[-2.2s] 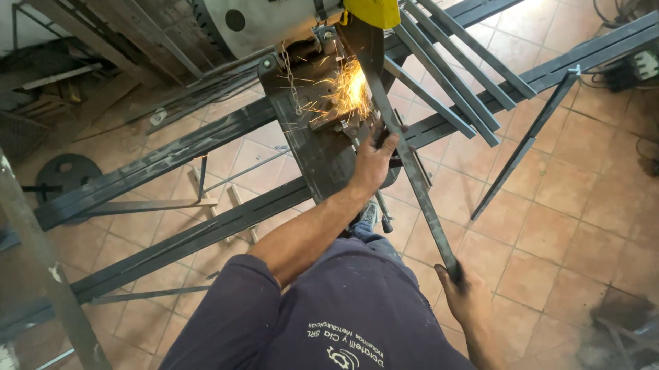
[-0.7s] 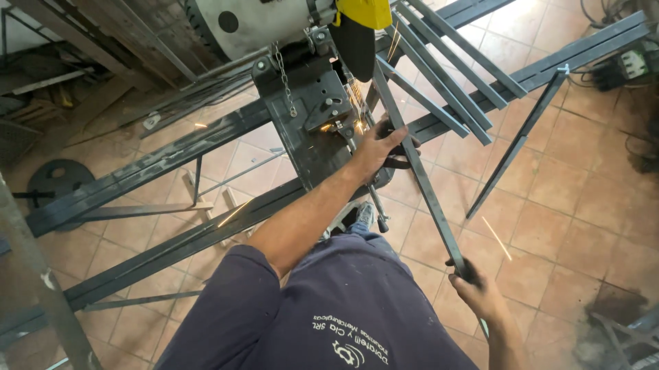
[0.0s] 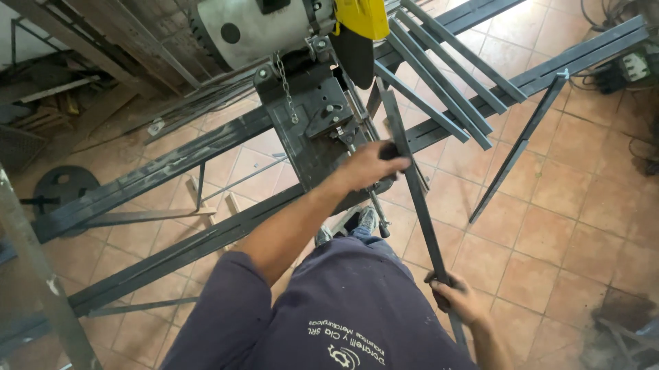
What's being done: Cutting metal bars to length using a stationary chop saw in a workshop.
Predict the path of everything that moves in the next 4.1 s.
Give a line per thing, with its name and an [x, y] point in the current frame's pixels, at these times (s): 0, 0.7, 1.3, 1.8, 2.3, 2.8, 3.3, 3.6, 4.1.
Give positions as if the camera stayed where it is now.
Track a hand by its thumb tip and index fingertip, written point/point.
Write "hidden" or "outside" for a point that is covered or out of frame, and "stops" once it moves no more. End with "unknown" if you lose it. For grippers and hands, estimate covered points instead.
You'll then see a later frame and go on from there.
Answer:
dark steel angle bar: [420, 200] [402, 211] [411, 196] [421, 187] [413, 211] [396, 239] [487, 275] [552, 305] [582, 264]
left hand: [406, 157]/[402, 156] [398, 168]/[398, 166] [400, 140]/[400, 145] [319, 77]/[321, 81] outside [421, 281]/[424, 270] [483, 278]/[474, 268] [536, 303]/[530, 292] [547, 268]/[540, 259]
right hand: [432, 284]/[426, 281] [422, 278]/[417, 274] [432, 266]/[430, 274] [439, 276]/[434, 281] [414, 274]/[414, 274] [397, 283]/[404, 292] [468, 291]/[472, 279] [531, 318]/[537, 305] [547, 254]/[555, 250]

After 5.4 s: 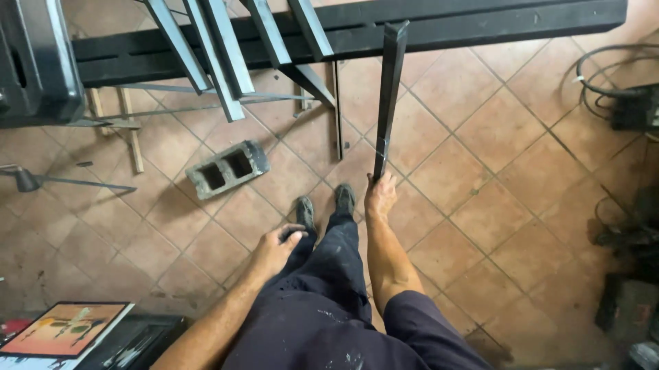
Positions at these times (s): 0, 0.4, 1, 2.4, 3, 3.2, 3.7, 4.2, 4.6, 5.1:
dark steel angle bar: [388, 108] [388, 106] [388, 103] [415, 118] stops
bunch of short steel angle bars: [227, 46] [227, 46] [227, 46] [227, 46] [227, 46] [227, 46] outside outside outside outside
left hand: [302, 231]/[306, 226] [302, 233]/[307, 227] [300, 237]/[305, 232] [153, 277]/[170, 260] [120, 134]/[139, 111] outside outside outside outside outside
right hand: [369, 175]/[383, 174] [370, 170]/[387, 166] [370, 168]/[386, 167] [265, 210]/[267, 200] [188, 123]/[188, 109] [223, 80]/[221, 70] [151, 1]/outside [219, 4]/outside outside outside

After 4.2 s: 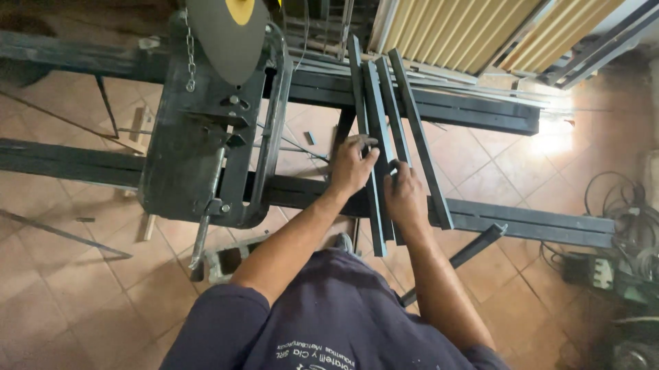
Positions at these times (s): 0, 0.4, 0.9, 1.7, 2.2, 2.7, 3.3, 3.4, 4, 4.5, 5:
bunch of short steel angle bars: [381, 146] [380, 146] [383, 150] [378, 147] [381, 150] [384, 155] [380, 151] [379, 155] [390, 146] [369, 150] [336, 177]
left hand: [379, 150]/[377, 140] [380, 161]/[381, 139] [373, 153]/[362, 131] [377, 153]/[382, 134] [377, 159]/[384, 146] [373, 155]/[377, 140] [375, 141]/[364, 135] [375, 141]/[366, 140] [406, 141]/[388, 139] [392, 138]/[372, 142] [355, 201]/[353, 199]
right hand: [386, 178]/[392, 165] [397, 168]/[408, 148] [394, 169]/[399, 156] [383, 180]/[392, 174] [406, 160]/[426, 144] [399, 171]/[404, 158] [388, 165]/[394, 157] [387, 167]/[394, 157] [392, 197]/[404, 167] [378, 201]/[391, 172] [391, 227]/[393, 209]

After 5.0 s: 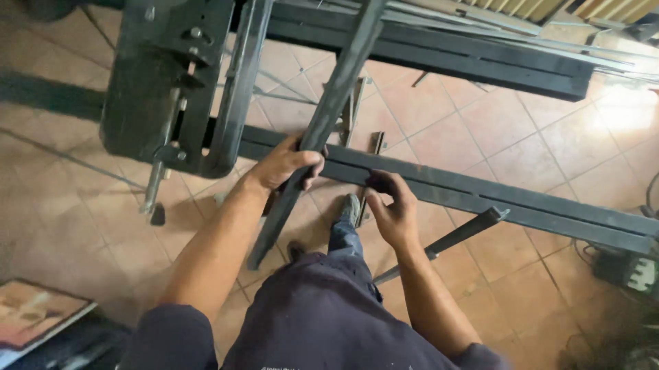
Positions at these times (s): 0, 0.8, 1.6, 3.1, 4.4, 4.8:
bunch of short steel angle bars: [319, 128] [173, 341] outside outside [56, 346] [51, 348]
long steel angle bar: [67, 156] [67, 156] [67, 156] outside [202, 290] [227, 286]
left hand: [323, 158]/[324, 155] [177, 368]/[175, 343] [3, 285]/[2, 283] outside [39, 366]/[46, 350] [34, 369]/[41, 356]
right hand: [365, 192]/[370, 172] [161, 366]/[165, 335] outside/[6, 154] outside [93, 364]/[88, 356] [140, 355]/[156, 332]

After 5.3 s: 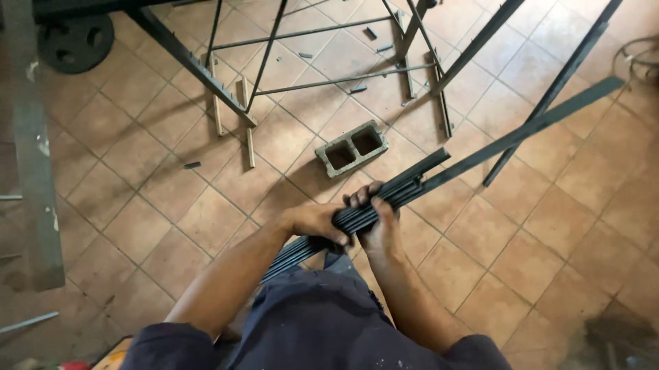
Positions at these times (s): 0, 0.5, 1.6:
bunch of short steel angle bars: [360, 214] [346, 238] [623, 311]
long steel angle bar: [432, 183] [411, 223] outside
left hand: [350, 248]/[353, 220] [317, 276]/[313, 252] [556, 307]/[548, 289]
right hand: [374, 200]/[372, 190] [330, 256]/[345, 215] [599, 299]/[589, 285]

